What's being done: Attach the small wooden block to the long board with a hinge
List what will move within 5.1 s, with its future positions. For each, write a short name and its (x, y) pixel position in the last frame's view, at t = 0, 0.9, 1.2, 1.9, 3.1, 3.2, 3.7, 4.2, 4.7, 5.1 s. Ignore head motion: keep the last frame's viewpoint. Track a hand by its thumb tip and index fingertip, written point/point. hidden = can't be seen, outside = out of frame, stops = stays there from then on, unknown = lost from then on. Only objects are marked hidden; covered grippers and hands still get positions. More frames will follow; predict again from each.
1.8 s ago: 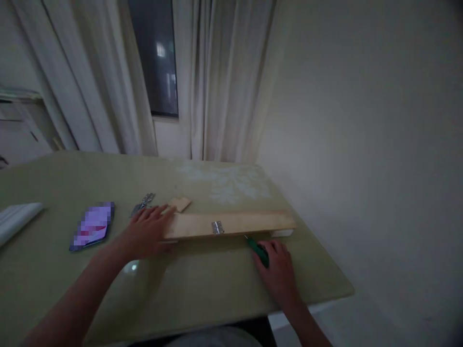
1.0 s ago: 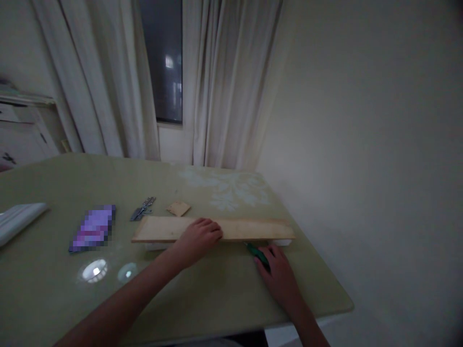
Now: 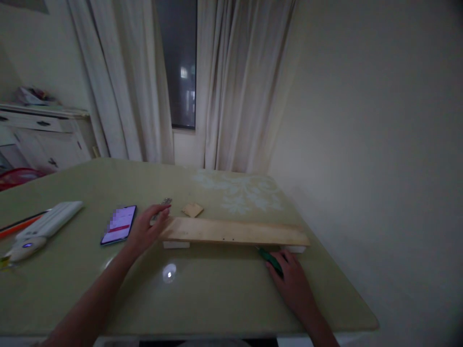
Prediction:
green-handled screwdriver: (265, 255) (284, 249) (309, 259) (331, 239) (327, 240) (328, 240) (326, 240) (328, 240) (330, 242) (334, 243)
left hand: (167, 210)/(170, 208) (160, 212)/(164, 211) (164, 215)/(166, 208) (169, 242)/(165, 209) (172, 243)/(168, 214) (172, 242)/(169, 215) (171, 242)/(169, 214) (169, 246)/(170, 216) unknown
right hand: (269, 262)/(267, 256) (284, 259)/(283, 249) (294, 252)/(290, 258) (316, 227)/(309, 228) (311, 227)/(306, 233) (312, 228)/(307, 233) (310, 229)/(307, 234) (311, 229)/(309, 234) (312, 229)/(311, 232) (315, 230)/(313, 230)

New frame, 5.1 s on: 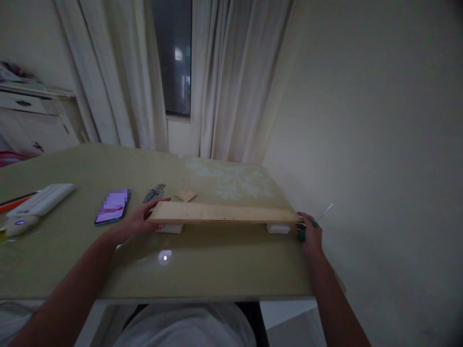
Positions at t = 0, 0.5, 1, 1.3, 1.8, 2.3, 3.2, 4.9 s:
long wooden board: (225, 213) (224, 212) (223, 215) (224, 214) (219, 216) (216, 241) (216, 240) (220, 239)
green-handled screwdriver: (315, 223) (313, 222) (319, 223) (319, 223) (317, 222) (322, 242) stops
left hand: (165, 225)/(170, 201) (165, 220)/(165, 212) (162, 211)/(162, 211) (164, 212)/(164, 212) (158, 215)/(154, 216) (148, 242)/(149, 240) (144, 221)/(149, 216) unknown
right hand: (300, 213)/(299, 214) (297, 214)/(298, 214) (303, 213)/(304, 216) (304, 212)/(303, 215) (301, 214)/(300, 212) (303, 237)/(303, 242) (300, 239)/(301, 236) (302, 239)/(302, 236)

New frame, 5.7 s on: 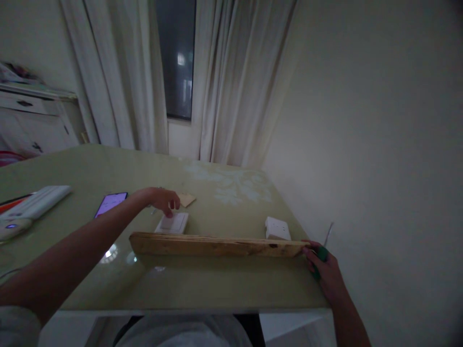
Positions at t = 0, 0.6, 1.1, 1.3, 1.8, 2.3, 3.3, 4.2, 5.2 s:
left hand: (169, 216)/(178, 208) (164, 225)/(183, 209) (175, 214)/(187, 203) (178, 219)/(192, 206) (166, 217)/(181, 204) (176, 223)/(191, 206) (177, 222)/(190, 205) (174, 228)/(182, 212) (129, 244)/(132, 243)

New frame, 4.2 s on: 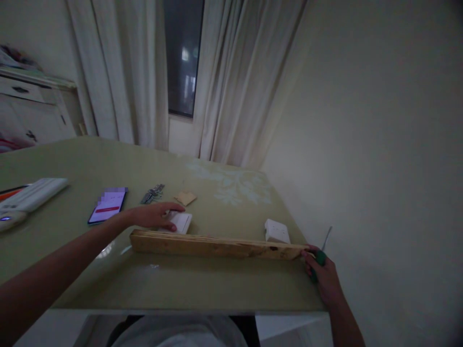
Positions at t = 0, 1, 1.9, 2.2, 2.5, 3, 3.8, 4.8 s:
long wooden board: (219, 246) (216, 247) (226, 227) (227, 229) (229, 228) (229, 224) (225, 222) (219, 224)
green-handled screwdriver: (321, 254) (327, 258) (318, 244) (312, 241) (311, 242) (304, 236) (273, 222) (268, 209)
white square switch box: (176, 223) (183, 233) stops
left hand: (174, 226)/(182, 210) (129, 241)/(131, 240) (148, 228)/(156, 221) (160, 239)/(181, 206) (169, 237)/(188, 209) (164, 229)/(183, 206) (164, 228)/(182, 205) (166, 182)/(164, 180)
right hand: (303, 251)/(304, 248) (307, 252)/(309, 248) (306, 238)/(302, 236) (297, 239)/(300, 237) (297, 241)/(299, 234) (289, 239)/(296, 224) (283, 245)/(270, 225) (263, 219)/(261, 209)

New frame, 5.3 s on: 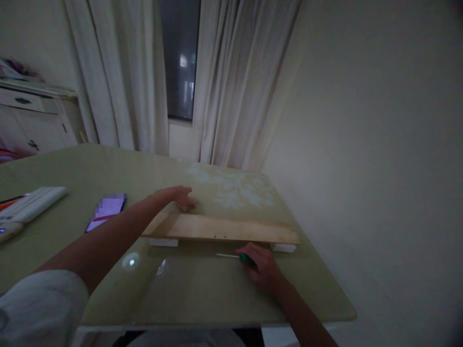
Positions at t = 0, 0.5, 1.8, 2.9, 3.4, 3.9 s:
small wooden block: (187, 203) (181, 191) (193, 218) (194, 226) stops
left hand: (194, 207)/(192, 196) (189, 194)/(187, 187) (180, 231)/(201, 204) (181, 199)/(183, 186) (162, 193)/(157, 190) unknown

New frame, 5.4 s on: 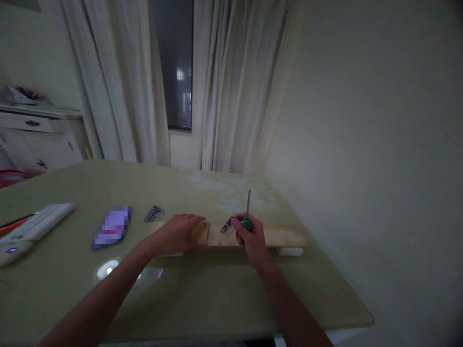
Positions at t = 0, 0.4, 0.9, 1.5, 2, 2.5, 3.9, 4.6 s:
small wooden block: (200, 233) (213, 219) (207, 226) (211, 231) (211, 240) (215, 246) (219, 250) (220, 251)
metal hinge: (228, 227) (236, 228) (231, 235) (233, 237) (233, 242) stops
left hand: (200, 244)/(207, 220) (222, 233)/(217, 205) (198, 215)/(216, 212) (217, 234)/(219, 230) (211, 242)/(218, 242) (212, 245)/(222, 246) (216, 250)/(224, 249) (216, 251)/(226, 249)
right hand: (232, 218)/(233, 222) (239, 216)/(239, 221) (233, 224)/(234, 226) (233, 225)/(233, 227) (226, 229)/(229, 227) stops

